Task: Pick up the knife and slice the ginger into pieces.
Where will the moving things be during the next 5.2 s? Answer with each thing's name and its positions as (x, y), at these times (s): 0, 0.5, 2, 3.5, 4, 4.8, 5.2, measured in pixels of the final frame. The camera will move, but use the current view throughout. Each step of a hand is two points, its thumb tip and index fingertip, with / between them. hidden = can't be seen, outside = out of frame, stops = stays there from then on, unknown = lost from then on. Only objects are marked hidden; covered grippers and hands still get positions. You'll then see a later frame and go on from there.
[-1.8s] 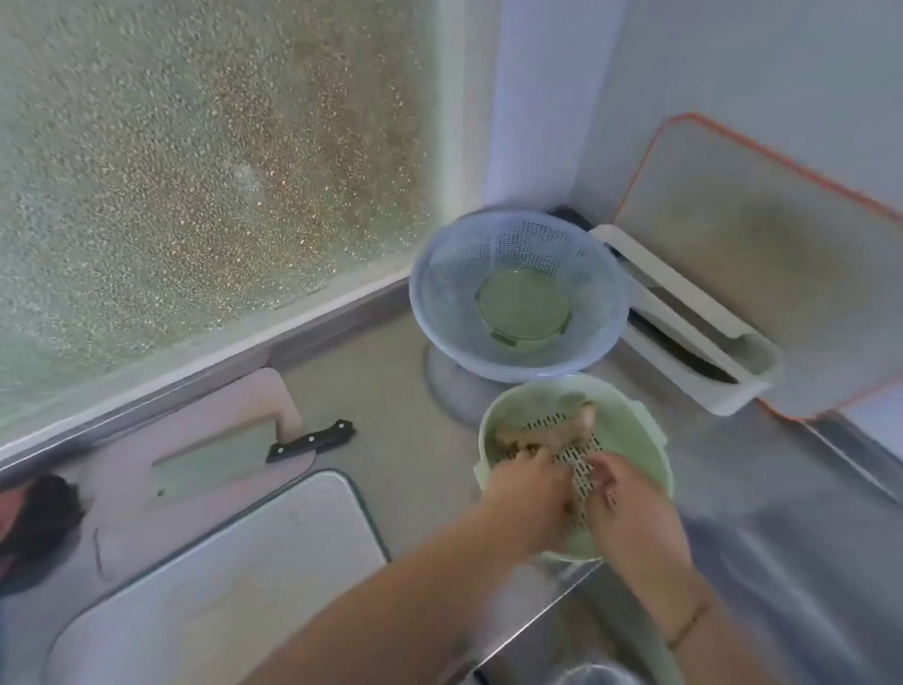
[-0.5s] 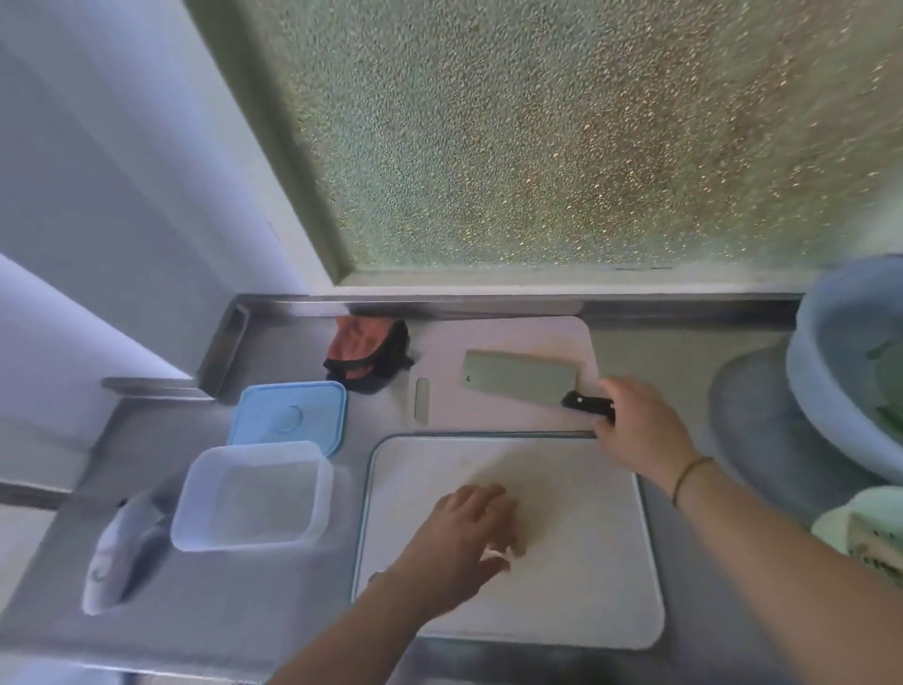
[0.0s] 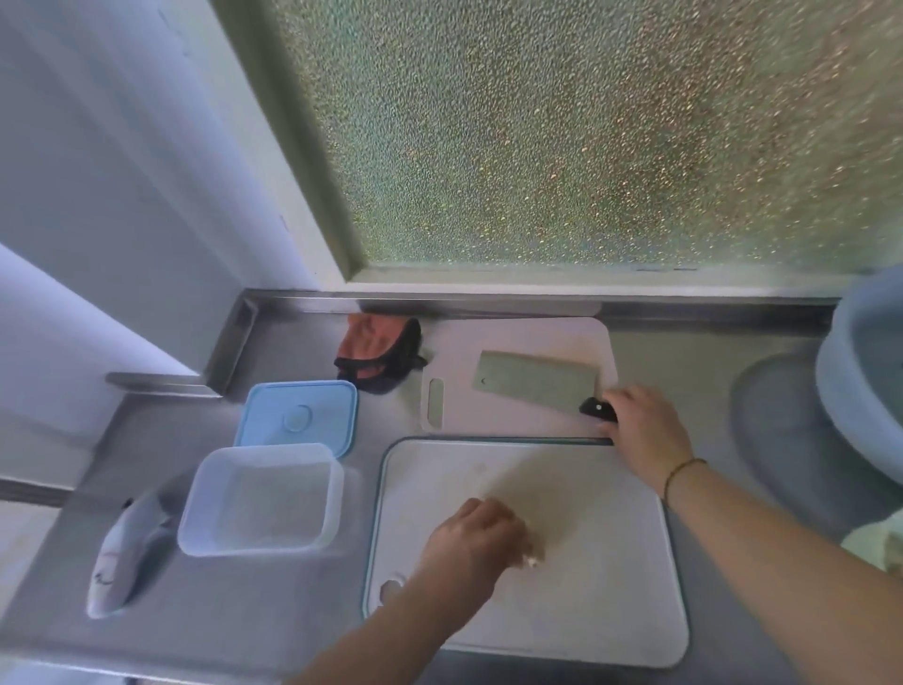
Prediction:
cleaver with black handle: (550, 384) (589, 503) hidden (527, 553) (529, 562) (538, 578) (528, 563)
piece of ginger root: (526, 548) (515, 533) (514, 556) stops
left hand: (518, 560)/(527, 542) (523, 540)/(512, 521) (514, 560)/(515, 527) (509, 552)/(515, 523) (509, 548)/(512, 519) (502, 551)/(503, 524) (506, 548)/(509, 518)
right hand: (603, 423)/(606, 404) (611, 581)/(614, 605) unknown

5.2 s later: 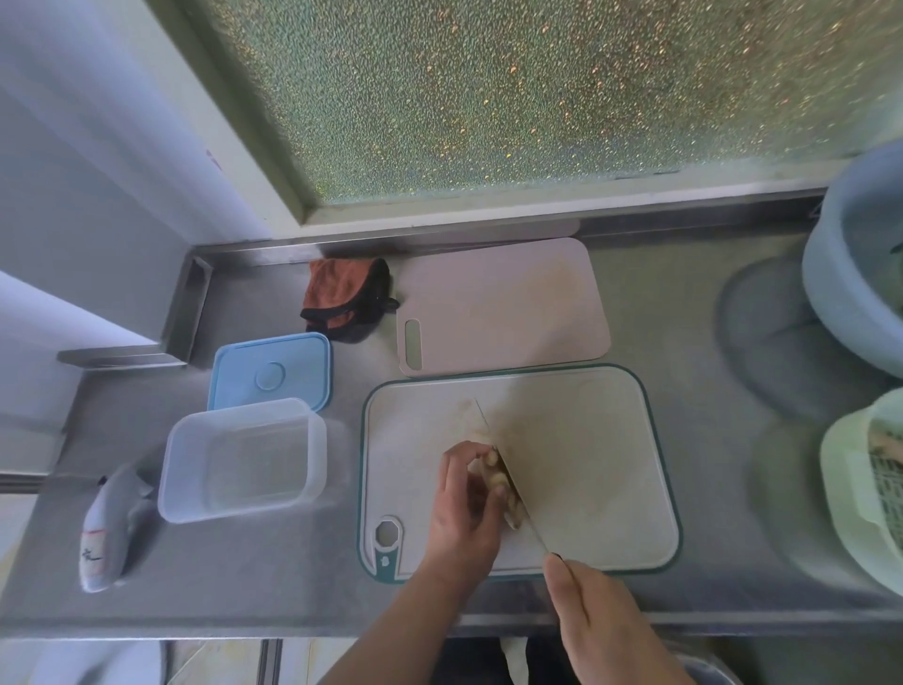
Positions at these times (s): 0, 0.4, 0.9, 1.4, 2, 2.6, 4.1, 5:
cleaver with black handle: (515, 489) (512, 480) (510, 483) (511, 470) (567, 443) (551, 465) (546, 477) (548, 480)
piece of ginger root: (499, 486) (498, 485) (496, 483) (499, 486) (520, 465) (499, 494) (519, 455) (518, 463)
right hand: (549, 540)/(530, 562) (560, 551)/(556, 593) (545, 536)/(530, 573) (543, 526)/(556, 583) (610, 498)/(622, 552) (603, 519)/(629, 565) (579, 522)/(594, 569) (594, 538)/(582, 576)

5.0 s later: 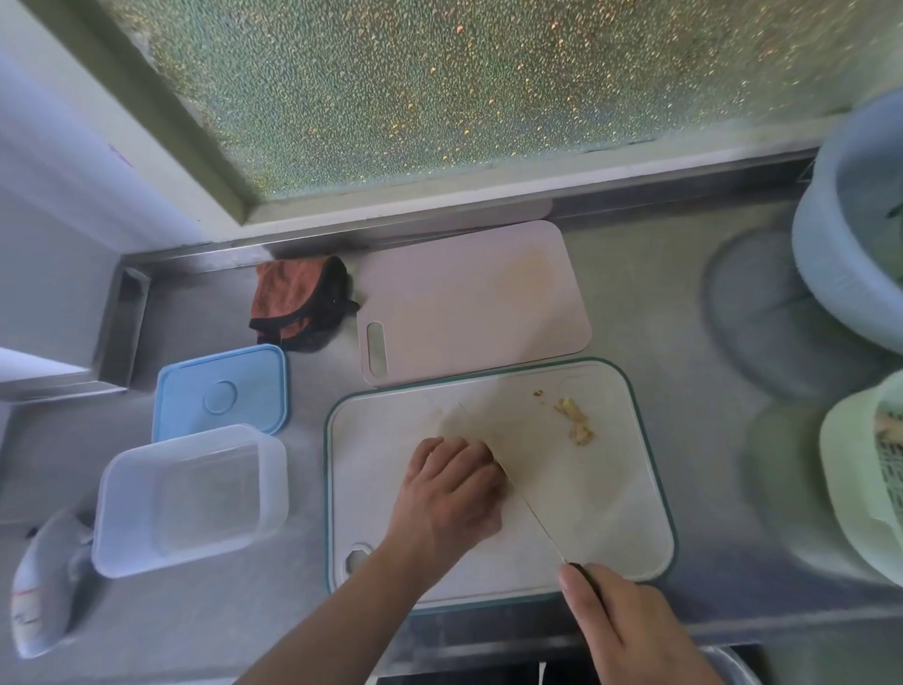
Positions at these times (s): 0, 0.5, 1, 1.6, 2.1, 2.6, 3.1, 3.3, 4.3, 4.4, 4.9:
cleaver with black handle: (526, 501) (524, 494) (521, 486) (519, 482) (518, 479) (511, 475) (511, 470) (511, 470) (500, 453) (507, 465) (532, 443)

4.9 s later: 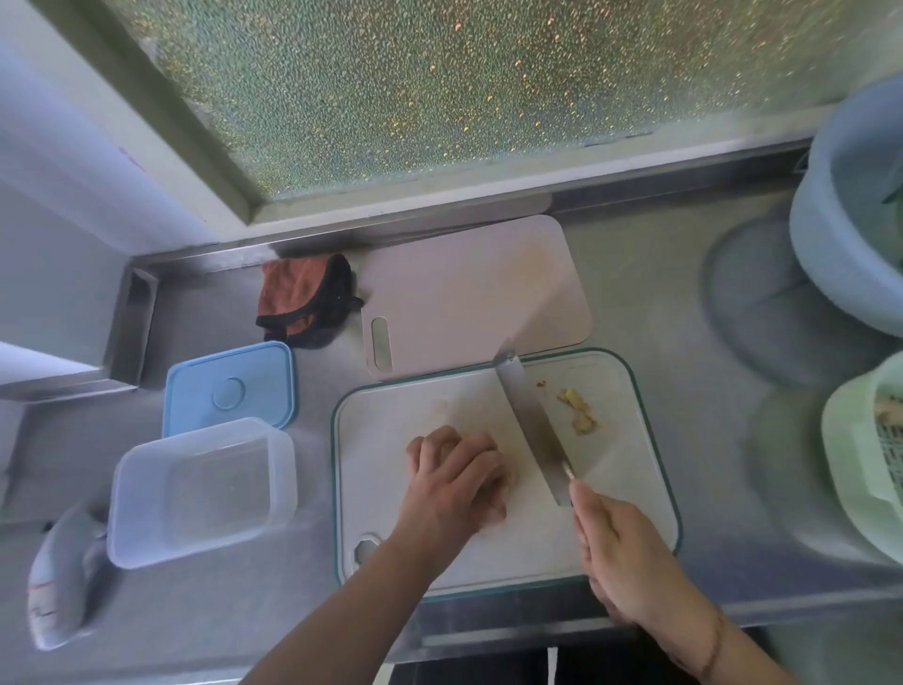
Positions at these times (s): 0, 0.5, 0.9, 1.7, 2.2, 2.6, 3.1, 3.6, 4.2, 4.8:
cleaver with black handle: (536, 429) (514, 459) (512, 457) (512, 470) (499, 435) (520, 451) (505, 466) (505, 462) (505, 462) (496, 428)
right hand: (572, 479)/(579, 544) (571, 542)/(569, 584) (564, 528)/(561, 577) (550, 535)/(550, 591) (532, 501)/(544, 554) (560, 520)/(574, 585) (558, 552)/(548, 580) (550, 543)/(551, 588) (550, 543)/(540, 583) (528, 498)/(525, 549)

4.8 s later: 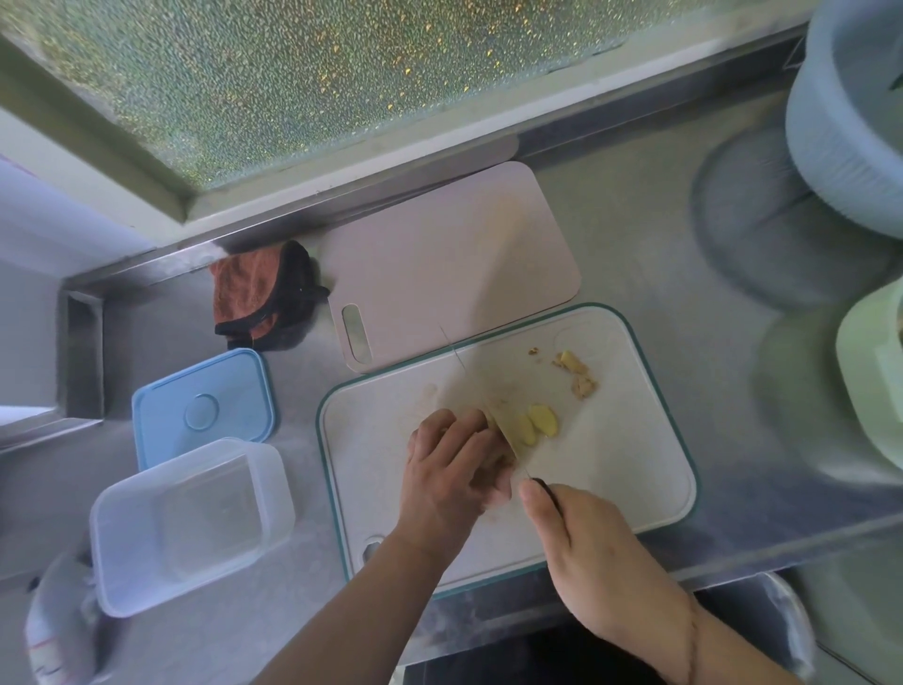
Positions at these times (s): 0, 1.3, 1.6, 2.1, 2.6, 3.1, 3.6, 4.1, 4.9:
cleaver with black handle: (490, 412) (508, 444) (497, 399) (494, 433) (487, 419) (507, 444) (486, 403) (489, 407) (497, 439)
right hand: (534, 486)/(538, 538) (547, 521)/(554, 570) (540, 456)/(553, 512) (541, 510)/(561, 561) (532, 493)/(541, 546) (565, 524)/(540, 549) (519, 467)/(513, 512) (524, 462)/(532, 521) (559, 517)/(543, 548)

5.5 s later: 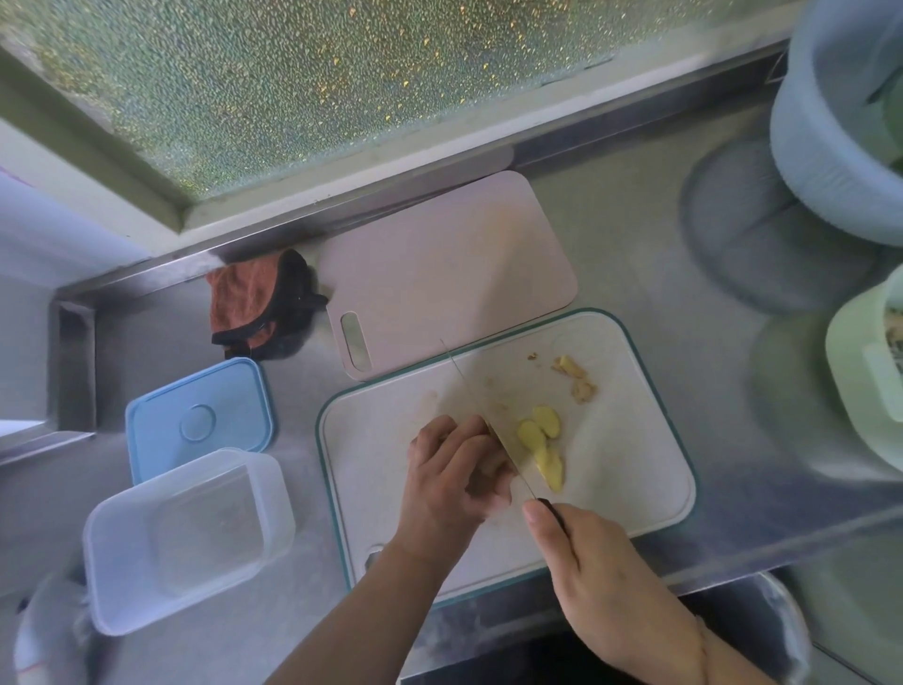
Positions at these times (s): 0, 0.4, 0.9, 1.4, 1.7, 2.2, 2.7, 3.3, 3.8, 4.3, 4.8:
cleaver with black handle: (492, 429) (501, 446) (496, 433) (485, 409) (501, 447) (508, 429) (510, 455) (501, 456) (502, 452) (510, 460) (485, 422)
right hand: (547, 508)/(539, 553) (553, 523)/(540, 556) (533, 504)/(531, 544) (515, 469)/(514, 512) (544, 526)/(547, 569) (555, 499)/(570, 557) (577, 540)/(562, 574) (569, 546)/(563, 576) (562, 532)/(553, 565) (586, 560)/(550, 563) (523, 489)/(531, 542)

